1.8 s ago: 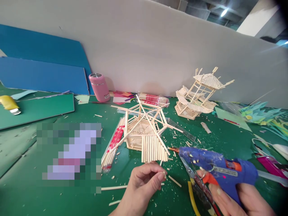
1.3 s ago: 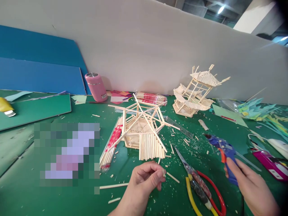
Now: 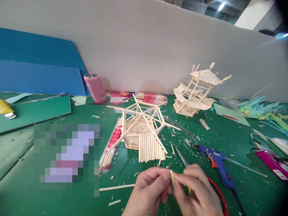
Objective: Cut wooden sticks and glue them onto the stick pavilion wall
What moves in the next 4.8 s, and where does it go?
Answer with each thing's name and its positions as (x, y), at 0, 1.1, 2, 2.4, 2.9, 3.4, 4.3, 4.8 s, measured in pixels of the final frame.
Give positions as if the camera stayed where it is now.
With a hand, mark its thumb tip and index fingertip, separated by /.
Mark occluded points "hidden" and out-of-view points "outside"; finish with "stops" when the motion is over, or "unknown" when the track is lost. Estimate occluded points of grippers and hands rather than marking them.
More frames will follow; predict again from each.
tiny cut wooden stick piece: (171, 173) (207, 157) (167, 157) (167, 158) (167, 157) (166, 157) (168, 156) (166, 157)
left hand: (170, 173)/(174, 178) (160, 165)/(160, 163) (160, 165)/(161, 162) (160, 164)/(161, 163) (160, 163)/(161, 162) (160, 161)/(162, 165) (162, 162)/(162, 170) (164, 157)/(163, 172)
right hand: (175, 177)/(174, 177) (204, 161)/(206, 165) (171, 164)/(170, 164) (171, 164)/(168, 161) (171, 164)/(168, 160) (171, 163)/(169, 162) (174, 163)/(171, 161) (171, 161)/(167, 160)

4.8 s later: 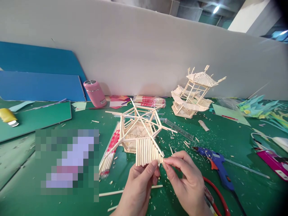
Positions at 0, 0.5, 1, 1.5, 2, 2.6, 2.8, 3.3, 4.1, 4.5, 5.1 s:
left hand: (160, 161)/(159, 176) (160, 160)/(159, 172) (159, 160)/(159, 174) (160, 159)/(159, 168) (159, 159)/(159, 169) (160, 158)/(159, 168) (160, 158)/(159, 168) (160, 158)/(159, 172) (160, 158)/(158, 168) (158, 160)/(161, 173) (158, 160)/(160, 173)
right hand: (168, 164)/(164, 164) (167, 164)/(164, 164) (167, 164)/(164, 164) (165, 165)/(165, 165) (166, 166)/(164, 167) (166, 165)/(165, 167) (165, 164)/(164, 166) (166, 164)/(165, 168) (166, 162)/(165, 170) (173, 162)/(173, 157) (168, 162)/(168, 158)

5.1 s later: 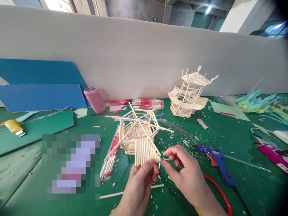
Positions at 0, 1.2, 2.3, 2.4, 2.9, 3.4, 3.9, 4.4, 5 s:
left hand: (155, 159)/(158, 171) (156, 157)/(158, 165) (157, 158)/(158, 166) (157, 158)/(157, 167) (158, 157)/(158, 169) (158, 158)/(159, 169) (158, 158)/(159, 169) (155, 155)/(157, 166) (156, 154)/(157, 165)
right hand: (166, 161)/(166, 157) (166, 162)/(159, 162) (167, 164)/(167, 161) (166, 164)/(167, 165) (162, 164)/(162, 168) stops

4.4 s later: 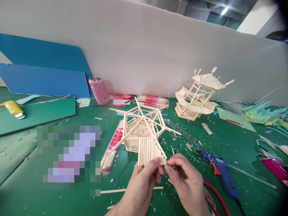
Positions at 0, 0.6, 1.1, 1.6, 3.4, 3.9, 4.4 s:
right hand: (168, 167)/(167, 170) (167, 164)/(167, 171) (167, 165)/(167, 171) (167, 165)/(166, 170) (172, 185)/(181, 153) (208, 158)/(204, 173) (212, 169)/(212, 153)

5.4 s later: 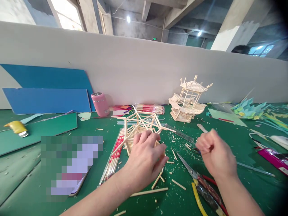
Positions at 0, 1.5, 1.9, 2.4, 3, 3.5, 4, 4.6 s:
left hand: (166, 156)/(165, 154) (165, 158)/(165, 154) (163, 158)/(164, 150) (161, 155)/(165, 151) (143, 162)/(149, 148) outside/(156, 182) (125, 186)/(122, 206) (119, 201)/(122, 206)
right hand: (203, 134)/(205, 149) (168, 154)/(162, 151) (163, 156)/(159, 154) (161, 156)/(159, 156) (193, 146)/(188, 155) (183, 212)/(171, 175) (197, 183)/(191, 170) (171, 183)/(168, 173)

